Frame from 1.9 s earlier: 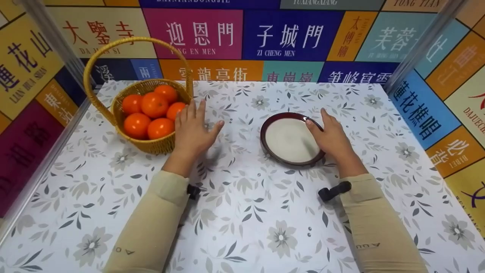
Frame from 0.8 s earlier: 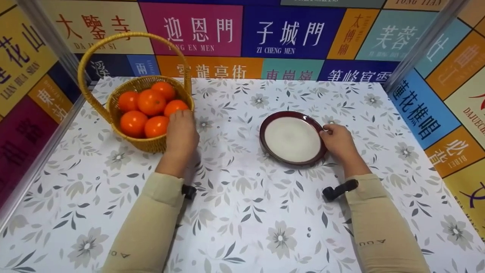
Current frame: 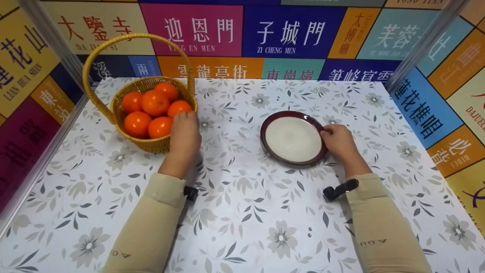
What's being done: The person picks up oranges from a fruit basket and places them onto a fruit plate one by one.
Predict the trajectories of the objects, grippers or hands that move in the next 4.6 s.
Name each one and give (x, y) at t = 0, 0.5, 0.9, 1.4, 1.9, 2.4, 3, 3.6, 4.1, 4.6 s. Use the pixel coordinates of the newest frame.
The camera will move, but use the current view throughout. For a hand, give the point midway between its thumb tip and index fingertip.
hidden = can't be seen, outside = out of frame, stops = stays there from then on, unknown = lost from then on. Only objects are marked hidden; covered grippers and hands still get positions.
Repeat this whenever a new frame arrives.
yellow wicker basket: (153, 114) (167, 115) (179, 116) (191, 115) (198, 116) (204, 116) (209, 116) stops
orange: (155, 103) (168, 103) (181, 104) (193, 104) (199, 105) (205, 105) (209, 105) stops
orange: (161, 128) (173, 129) (183, 130) (193, 131) (200, 131) (205, 132) (209, 132) (214, 131) stops
orange: (180, 111) (192, 113) (204, 115) (215, 117) (221, 118) (227, 118) (231, 118) stops
left hand: (198, 118) (210, 122) (220, 126) (230, 126) (237, 127) (243, 126) (248, 125) (251, 127) (244, 124) (229, 94)

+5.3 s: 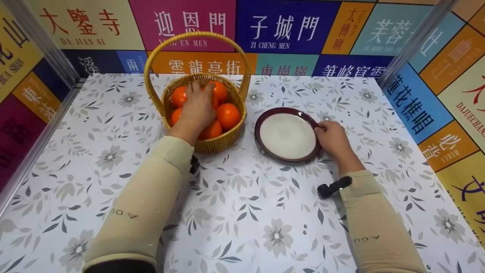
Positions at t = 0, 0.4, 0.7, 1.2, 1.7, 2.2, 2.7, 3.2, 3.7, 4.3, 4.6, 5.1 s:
orange: (205, 101) (205, 101) (205, 101) (205, 101) (210, 96) (226, 94) (244, 97) (258, 105) (267, 113) (269, 122) stops
left hand: (218, 93) (219, 98) (218, 98) (219, 96) (224, 91) (238, 90) (257, 93) (270, 101) (280, 109) (282, 119) stops

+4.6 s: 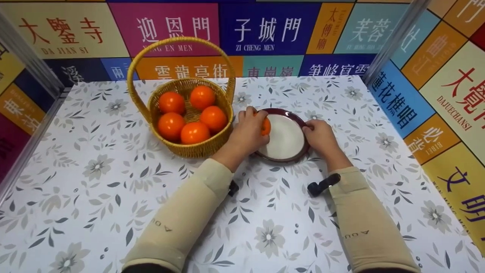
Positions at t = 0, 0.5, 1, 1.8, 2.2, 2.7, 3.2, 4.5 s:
left hand: (271, 122) (272, 122) (271, 122) (264, 112) (253, 107) (229, 105) (213, 116) (211, 123)

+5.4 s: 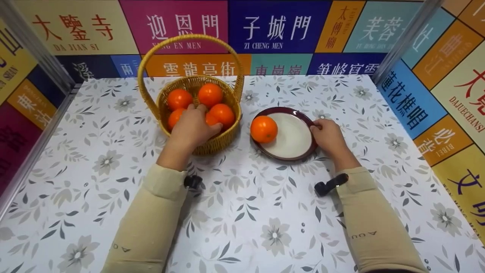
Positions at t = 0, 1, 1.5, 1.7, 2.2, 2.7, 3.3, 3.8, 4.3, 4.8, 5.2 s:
orange: (205, 121) (218, 110) (236, 117) (242, 122) (253, 128) (260, 129) (264, 130) stops
left hand: (218, 115) (229, 103) (247, 109) (254, 115) (267, 122) (275, 123) (277, 125) stops

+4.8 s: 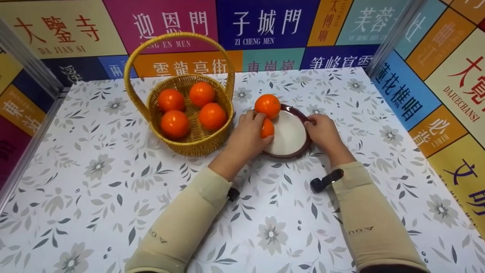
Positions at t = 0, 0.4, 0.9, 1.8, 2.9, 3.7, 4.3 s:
left hand: (274, 124) (272, 123) (271, 119) (250, 98) (226, 101) (225, 105) (225, 106)

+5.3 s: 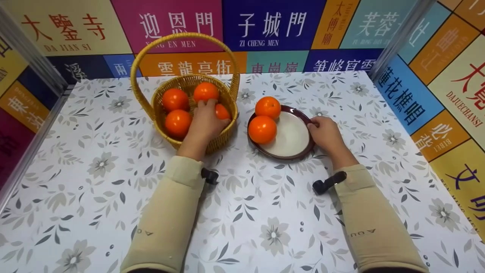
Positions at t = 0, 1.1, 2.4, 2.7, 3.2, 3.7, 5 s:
orange: (217, 114) (216, 110) (240, 107) (245, 112) (251, 116) (257, 124) (264, 130)
left hand: (228, 107) (225, 104) (251, 102) (256, 106) (263, 110) (270, 119) (275, 128)

